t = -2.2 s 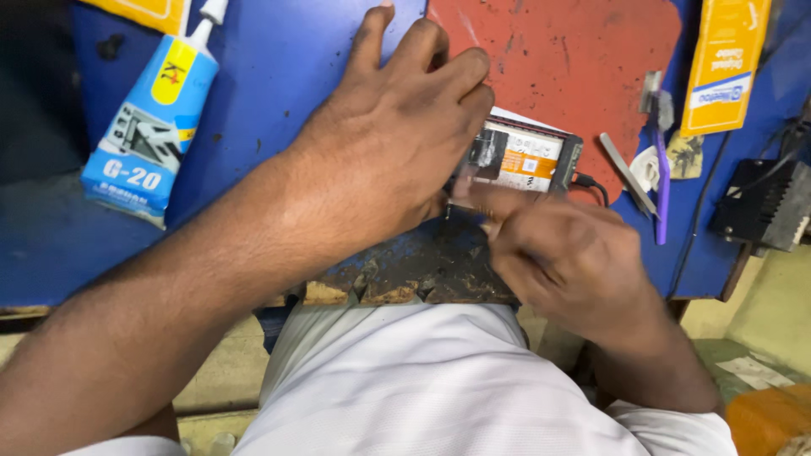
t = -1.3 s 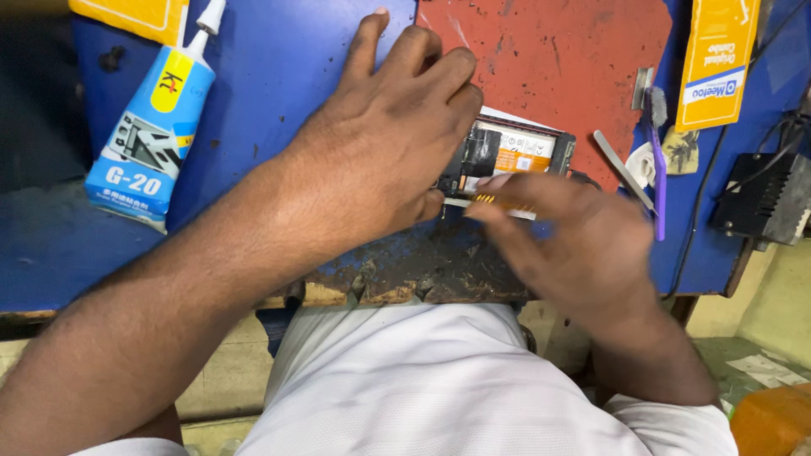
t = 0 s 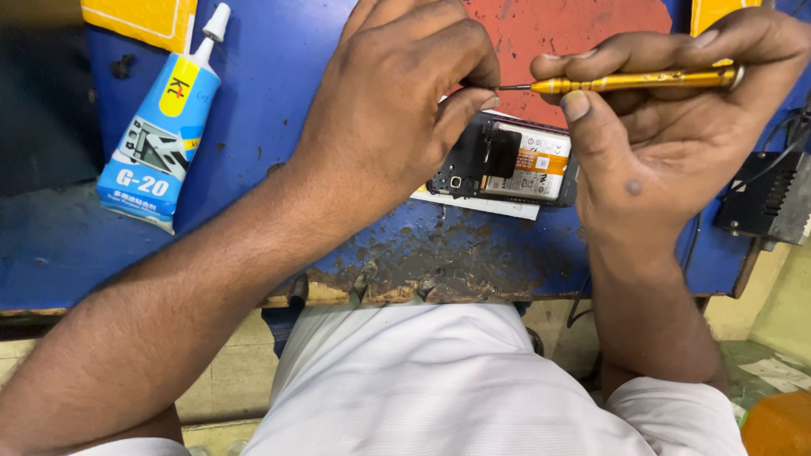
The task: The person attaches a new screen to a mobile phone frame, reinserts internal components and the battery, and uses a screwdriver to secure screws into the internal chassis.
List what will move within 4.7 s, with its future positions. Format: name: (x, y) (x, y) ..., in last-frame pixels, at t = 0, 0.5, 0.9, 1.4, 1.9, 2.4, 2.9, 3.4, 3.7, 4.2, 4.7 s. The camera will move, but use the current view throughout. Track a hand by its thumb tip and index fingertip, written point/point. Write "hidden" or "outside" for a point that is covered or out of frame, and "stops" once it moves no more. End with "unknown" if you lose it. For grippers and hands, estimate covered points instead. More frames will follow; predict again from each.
gold precision screwdriver: (623, 82) (620, 93) (599, 94) (520, 110) (474, 112) (492, 105) (487, 93) outside outside (630, 26) (616, 72)
opened black smartphone: (503, 160) (503, 160) (503, 160) (485, 153) (478, 157) (482, 157) (485, 153) (500, 153) stops
left hand: (483, 101)/(474, 83) (488, 107)/(462, 99) (464, 119)/(454, 84) (383, 179)/(389, 173) (383, 184)/(382, 178) (379, 185)/(377, 178) (376, 180)/(377, 174) (386, 174)/(415, 160) (397, 165)/(425, 151) (458, 88)/(446, 47) (475, 94)/(458, 78)
right hand: (574, 83)/(692, 50) (571, 94)/(683, 82) (556, 102)/(648, 82) (488, 111)/(542, 86) (457, 108)/(510, 72) (448, 107)/(477, 85) (451, 102)/(480, 73) (553, 1)/outside outside (578, 41)/outside (570, 87)/(661, 63)

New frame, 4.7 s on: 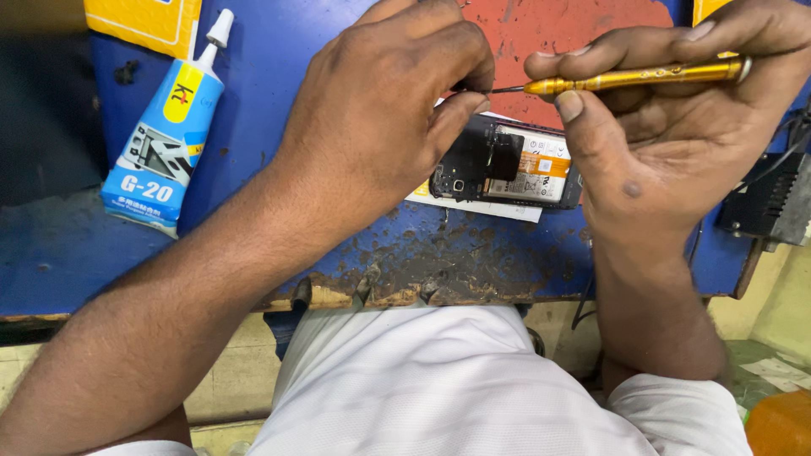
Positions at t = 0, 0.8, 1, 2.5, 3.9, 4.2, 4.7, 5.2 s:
gold precision screwdriver: (626, 79) (589, 164) (519, 205) (462, 209) (644, 84) (631, 105) stops
crumpled white tissue: hidden hidden (648, 169) (648, 169) (648, 169) (648, 169) (648, 169) (700, 172)
purple toothbrush: (666, 171) (666, 171) (666, 171) (666, 171) (666, 171) (666, 171) (677, 169) (726, 138)
left hand: (484, 101)/(467, 85) (422, 205)/(453, 85) (414, 196)/(450, 87) (437, 193)/(470, 96) (414, 201)/(479, 92) (391, 86)/(424, 84) (442, 83)/(472, 82) (496, 106)/(492, 102)
right hand: (579, 93)/(672, 70) (539, 155)/(624, 135) (481, 206)/(539, 192) (445, 221)/(467, 211) (628, 99)/(659, 66) (673, 143)/(680, 124) (672, 184)/(687, 171) (709, 169)/(720, 169)

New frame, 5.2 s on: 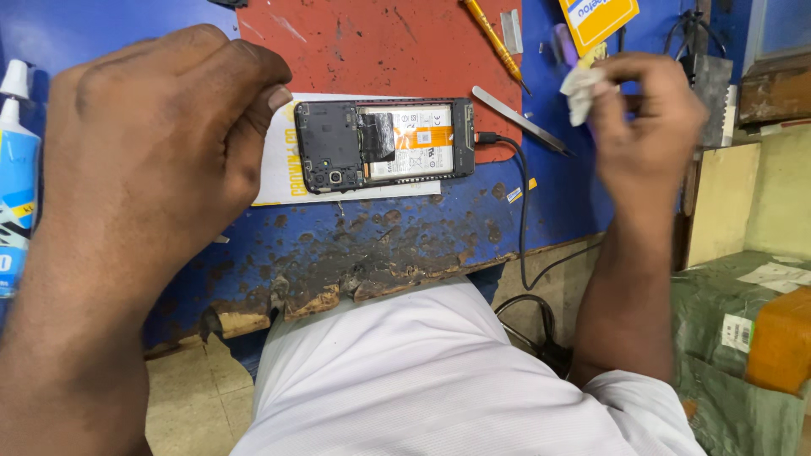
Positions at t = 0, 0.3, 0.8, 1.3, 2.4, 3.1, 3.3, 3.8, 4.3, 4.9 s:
opened black smartphone: (385, 143) (385, 143) (385, 143) (380, 144) (380, 149) (375, 152) (376, 151) (374, 152) stops
crumpled white tissue: (582, 89) (622, 52) (484, 115) (337, 186) (346, 192) (348, 195) stops
purple toothbrush: (566, 48) (491, 105) stops
left hand: (274, 90)/(265, 87) (275, 126)/(289, 96) (285, 125)/(282, 111) (264, 154)/(293, 121) (273, 163)/(297, 140) stops
right hand: (593, 82)/(601, 80) (658, 51)/(607, 20) (493, 115)/(505, 93) (360, 190)/(340, 176) (364, 198)/(346, 184) (371, 194)/(345, 187) stops

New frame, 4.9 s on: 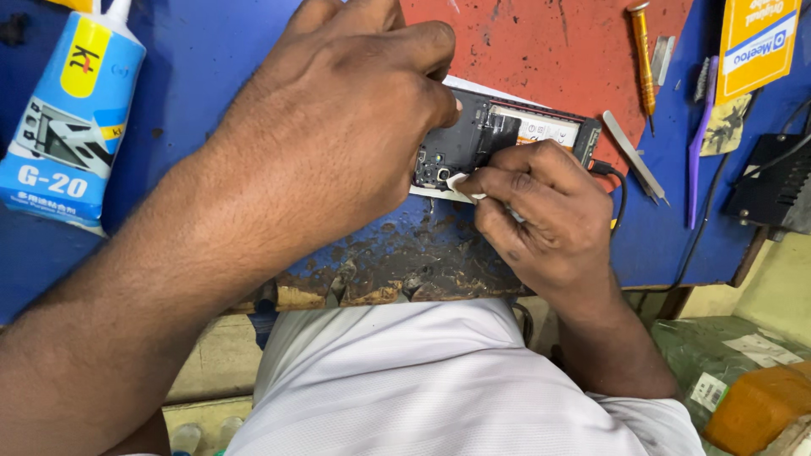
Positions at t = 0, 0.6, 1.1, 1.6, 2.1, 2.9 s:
crumpled white tissue: (463, 185) (528, 201) (709, 108) (687, 38) (652, 46) (673, 49)
left hand: (410, 133)/(441, 115) (415, 125)/(446, 116) (384, 47)/(408, 32) outside outside outside
right hand: (482, 190)/(467, 177) (526, 190)/(523, 182) (712, 109)/(732, 100) (685, 88)/(678, 56) (661, 91)/(660, 62) (706, 83)/(716, 52)

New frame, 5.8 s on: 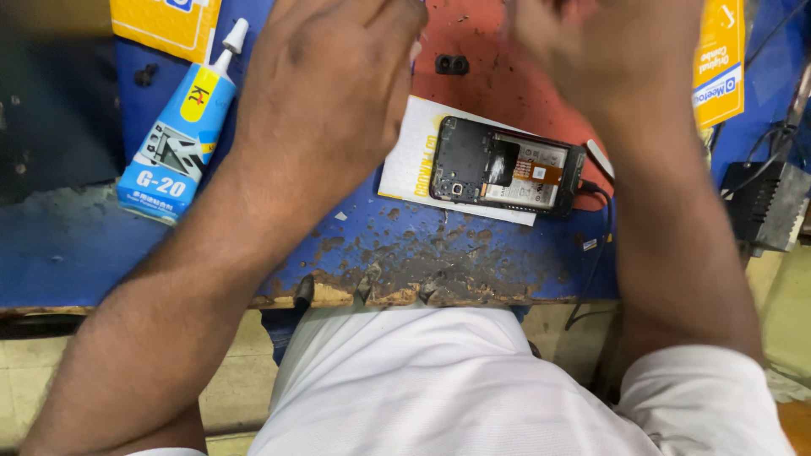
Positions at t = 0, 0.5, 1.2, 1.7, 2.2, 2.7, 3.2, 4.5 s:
left hand: (394, 49)/(410, 35) (391, 109)/(410, 72) (438, 190)/(442, 183) (437, 200)/(439, 192) (404, 191)/(443, 171) (437, 207)/(450, 184) (414, 209)/(446, 190) (380, 170)/(410, 168)
right hand: (553, 24)/outside (439, 202)/(444, 177) (519, 191)/(531, 180) (515, 189)/(524, 181) (518, 191)/(526, 182) (514, 188)/(522, 176) (511, 196)/(526, 182) (495, 225)/(513, 180)

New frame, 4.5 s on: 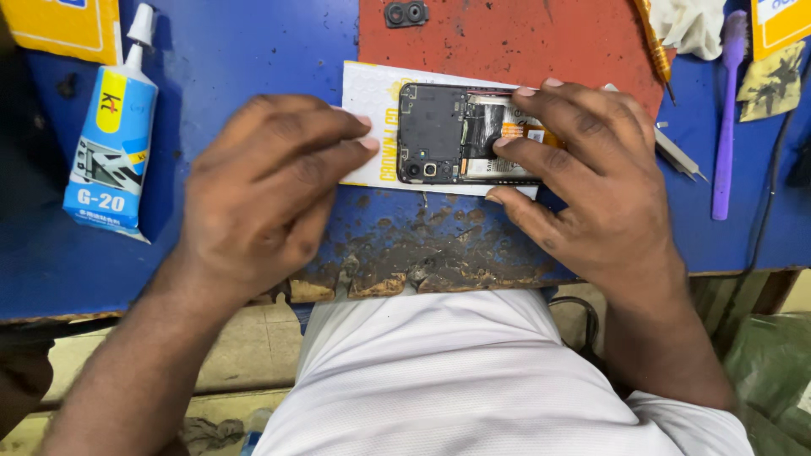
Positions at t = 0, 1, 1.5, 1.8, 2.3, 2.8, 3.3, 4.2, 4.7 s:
gold precision screwdriver: (654, 42) (641, 17) outside outside outside outside (637, 112) (685, 185) (641, 215)
opened black smartphone: (488, 136) (465, 135) (465, 135) (465, 135) (465, 135) (465, 135) (465, 135) (486, 134) (484, 131)
left hand: (338, 146)/(369, 142) outside outside outside outside (483, 89)/(468, 33) (491, 112)/(466, 89) (502, 221)/(534, 93) (488, 197)/(518, 89)
right hand: (492, 199)/(508, 144) (664, 45)/outside outside outside outside (607, 4)/outside (583, 99)/(703, 84) (630, 171)/(747, 161) (606, 200)/(669, 210)

